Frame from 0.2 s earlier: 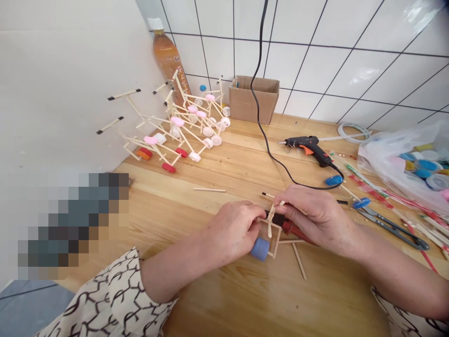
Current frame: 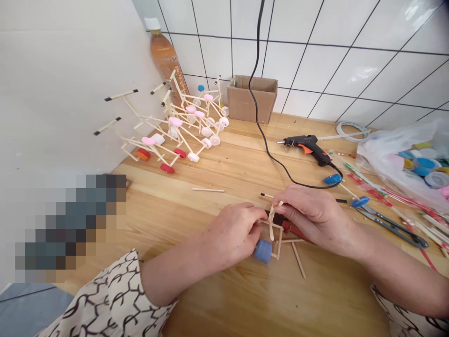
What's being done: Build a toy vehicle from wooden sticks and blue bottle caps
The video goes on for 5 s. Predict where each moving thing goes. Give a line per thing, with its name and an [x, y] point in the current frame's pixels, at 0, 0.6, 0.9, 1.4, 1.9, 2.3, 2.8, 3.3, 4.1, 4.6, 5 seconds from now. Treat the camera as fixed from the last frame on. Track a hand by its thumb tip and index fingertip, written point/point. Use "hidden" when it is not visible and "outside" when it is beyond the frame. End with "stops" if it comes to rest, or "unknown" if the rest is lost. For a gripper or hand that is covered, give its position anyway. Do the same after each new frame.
wooden stick frame with blue bottle cap wheel: [269, 234] [270, 235] [271, 236] [270, 235] [270, 237] [271, 242] [271, 243] stops
left hand: [259, 226]/[267, 233] [260, 227]/[268, 234] [261, 227]/[269, 235] [264, 212]/[261, 219] [250, 200]/[258, 198] [256, 205]/[265, 206] [256, 190]/[246, 209] [259, 199]/[253, 208] [258, 197]/[257, 202] [252, 190]/[245, 206] [256, 200]/[256, 206]

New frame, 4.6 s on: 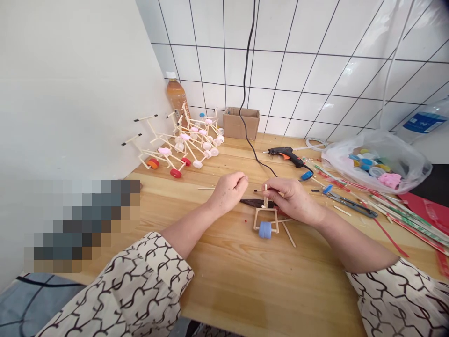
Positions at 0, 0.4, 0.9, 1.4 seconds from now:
left hand: [247, 179]/[242, 191] [250, 188]/[251, 193] [246, 177]/[244, 191] [249, 183]/[248, 188]

